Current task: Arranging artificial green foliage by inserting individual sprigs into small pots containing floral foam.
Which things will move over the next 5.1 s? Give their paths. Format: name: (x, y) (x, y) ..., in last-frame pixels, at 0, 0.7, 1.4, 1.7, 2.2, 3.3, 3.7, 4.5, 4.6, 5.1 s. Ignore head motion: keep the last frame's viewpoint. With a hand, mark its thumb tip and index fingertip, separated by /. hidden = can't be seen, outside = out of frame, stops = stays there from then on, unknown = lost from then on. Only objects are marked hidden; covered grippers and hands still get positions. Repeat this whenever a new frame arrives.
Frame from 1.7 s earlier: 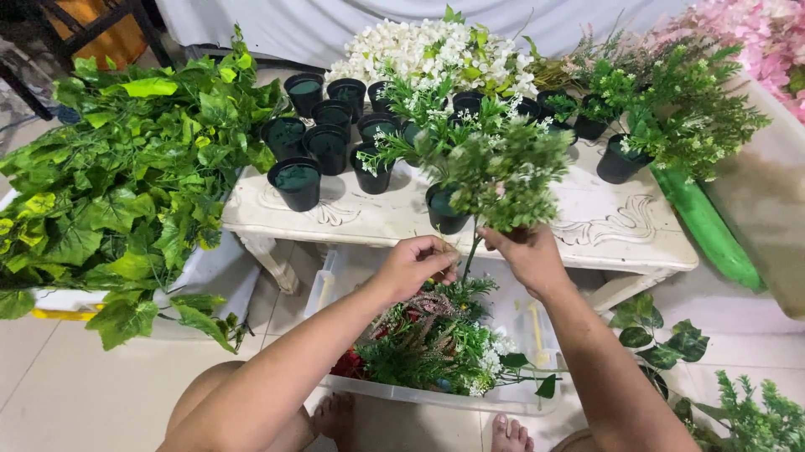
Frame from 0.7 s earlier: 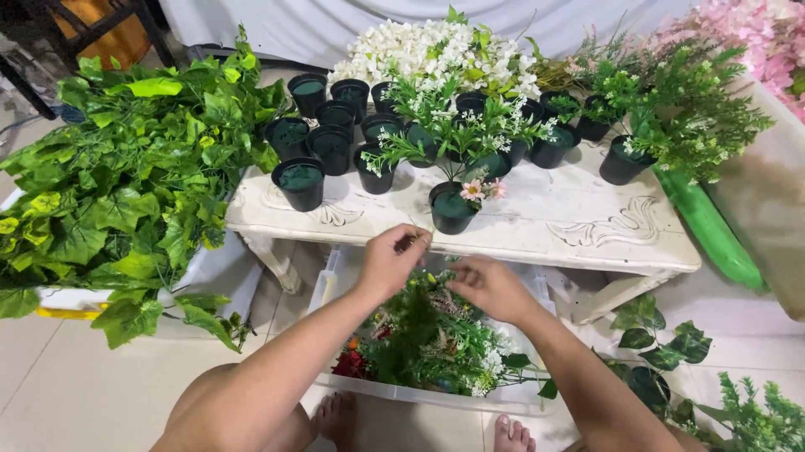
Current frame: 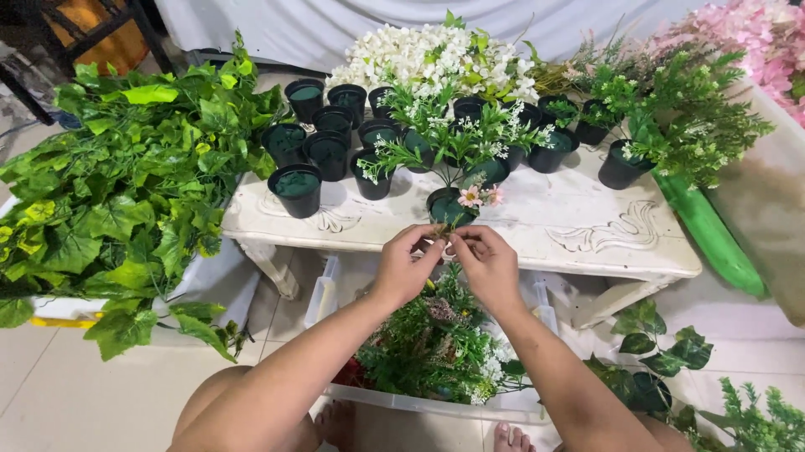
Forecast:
small green sprig: (444, 230) (452, 210) (451, 205) (452, 207) (458, 205) (461, 201) (461, 204) stops
left hand: (439, 240)/(441, 229) (454, 242)/(420, 193) (443, 213)/(442, 213) (441, 213)/(441, 211) (445, 215)/(447, 213) (457, 236)/(429, 186) (464, 237)/(429, 202) (467, 239)/(429, 212) stops
right hand: (455, 239)/(457, 232) (463, 218)/(463, 215) (455, 214)/(456, 210) (446, 214)/(454, 210) (453, 206)/(458, 208) (463, 209)/(464, 215) (460, 213)/(463, 216) stops

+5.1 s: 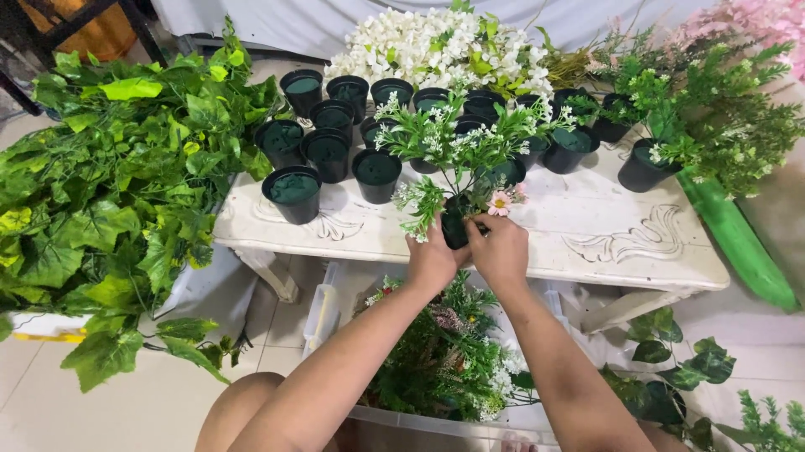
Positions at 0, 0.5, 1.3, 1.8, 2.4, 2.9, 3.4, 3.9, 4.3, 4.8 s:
left hand: (472, 248)/(436, 217) (468, 251)/(438, 215) (465, 253)/(437, 218) (456, 253)/(442, 211) (452, 249)/(441, 205) (452, 245)/(442, 200) (475, 251)/(443, 203) (468, 249)/(443, 203) (468, 250)/(440, 207) (468, 252)/(440, 210)
right hand: (469, 225)/(470, 224) (464, 227)/(466, 226) (481, 245)/(478, 233) (473, 250)/(468, 236) (465, 250)/(465, 234) (461, 253)/(462, 238) (487, 235)/(486, 227) (452, 228)/(473, 213) (462, 232)/(469, 225) (462, 231)/(468, 235)

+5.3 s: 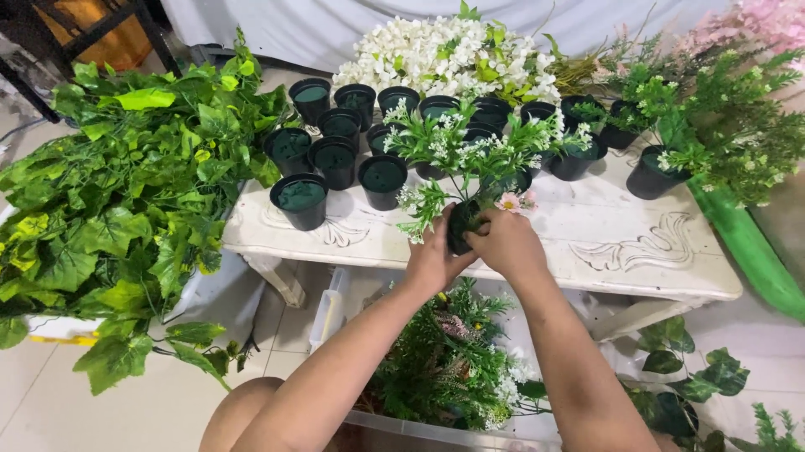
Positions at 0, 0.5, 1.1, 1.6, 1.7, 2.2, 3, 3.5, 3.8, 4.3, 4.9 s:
left hand: (475, 259)/(448, 215) (477, 257)/(454, 203) (479, 246)/(450, 201) (474, 236)/(448, 200) (473, 235)/(449, 196) (471, 236)/(465, 201) (448, 216)/(446, 215) (444, 221)/(444, 218) (448, 219)/(445, 209) (458, 231)/(455, 223) (486, 243)/(449, 188)
right hand: (467, 235)/(478, 224) (497, 257)/(494, 239) (493, 261)/(493, 230) (491, 268)/(489, 237) (491, 264)/(489, 232) (482, 246)/(477, 201) (489, 257)/(493, 228) (489, 249)/(498, 224) (491, 244)/(497, 220) (494, 241)/(492, 229) (497, 250)/(494, 232)

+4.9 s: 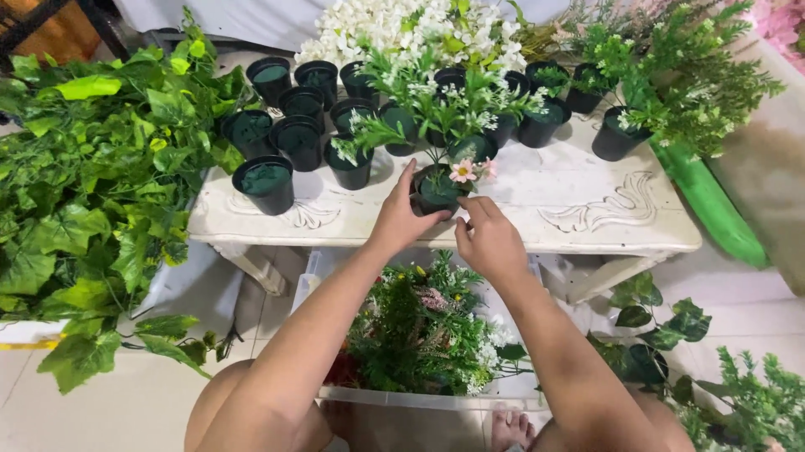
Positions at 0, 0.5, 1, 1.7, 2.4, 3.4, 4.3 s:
black pot with white and pink flowering plant: (435, 188) (435, 191) (429, 194) (429, 194) (429, 194) (418, 190) (419, 192)
yellow flower sprig: (448, 289) (448, 289) (448, 289) hidden hidden (425, 325) (398, 286)
left hand: (451, 214)/(412, 162) (449, 214)/(412, 170) (443, 216)/(407, 174) (442, 216)/(407, 174) (441, 216)/(406, 173) (433, 213)/(396, 172) (433, 214)/(396, 172)
right hand: (463, 221)/(458, 203) (438, 284)/(444, 279) (424, 324)/(418, 325) (445, 298)/(446, 298) (442, 306)/(446, 309) (460, 325)/(444, 309) (463, 270)/(463, 258)

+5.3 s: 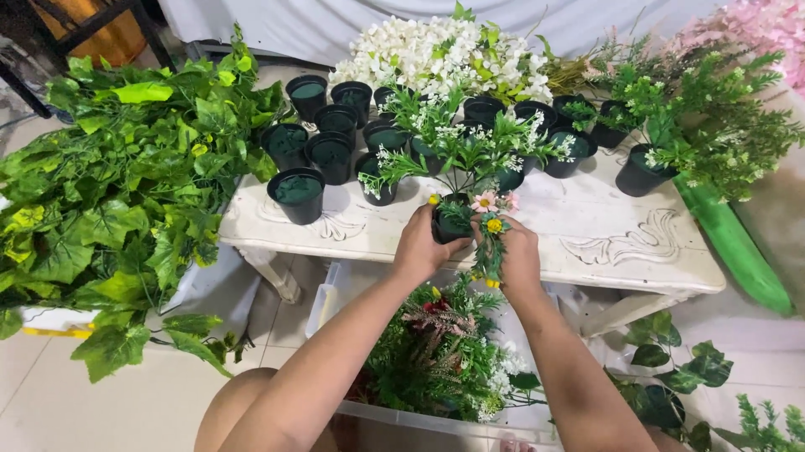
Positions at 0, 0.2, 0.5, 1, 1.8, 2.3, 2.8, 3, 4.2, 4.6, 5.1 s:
yellow flower sprig: (482, 241) (479, 239) (475, 240) (472, 235) (442, 219) (448, 222) (449, 223) (447, 227) (461, 237) stops
left hand: (471, 242)/(438, 210) (470, 243)/(437, 213) (470, 244)/(438, 213) (465, 244)/(438, 200) (465, 245)/(442, 211) (453, 253)/(442, 222) (462, 254)/(439, 219) (456, 254)/(439, 218) (461, 243)/(442, 221) stops
right hand: (476, 223)/(479, 236) (479, 232)/(483, 244) (484, 232)/(486, 246) (480, 236)/(486, 254) (470, 233)/(476, 239) (469, 234)/(469, 229) (474, 234)/(481, 243) (472, 236)/(480, 245) (480, 234)/(469, 220) (482, 233)/(472, 221) (481, 237)/(472, 226)

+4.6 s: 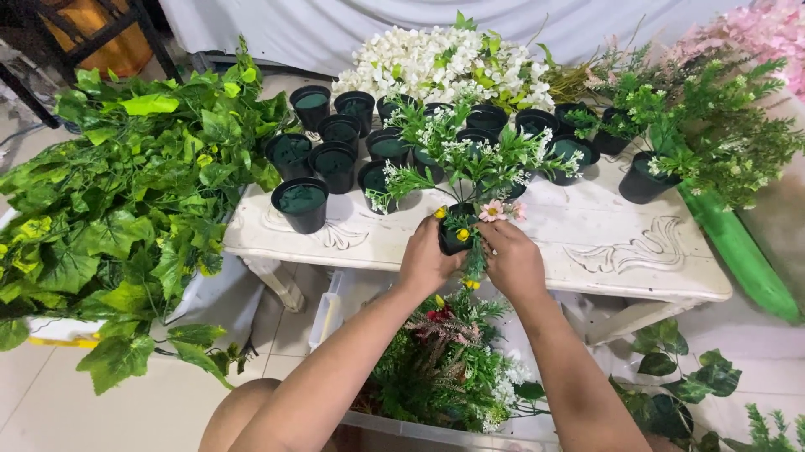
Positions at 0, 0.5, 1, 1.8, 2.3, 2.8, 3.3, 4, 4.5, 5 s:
yellow flower sprig: (465, 244) (466, 241) (469, 238) (465, 234) (463, 237) (457, 236) (465, 233) stops
left hand: (463, 255)/(444, 226) (466, 254)/(444, 214) (466, 256)/(443, 212) (458, 251)/(444, 209) (462, 256)/(446, 221) (462, 256)/(446, 208) stops
right hand: (486, 240)/(475, 228) (485, 244)/(476, 233) (497, 249)/(480, 226) (485, 244)/(478, 237) (488, 239)/(472, 224) (485, 242)/(478, 243) (479, 241)/(477, 223) (483, 245)/(477, 231) (490, 227)/(489, 217) (486, 234)/(488, 215)

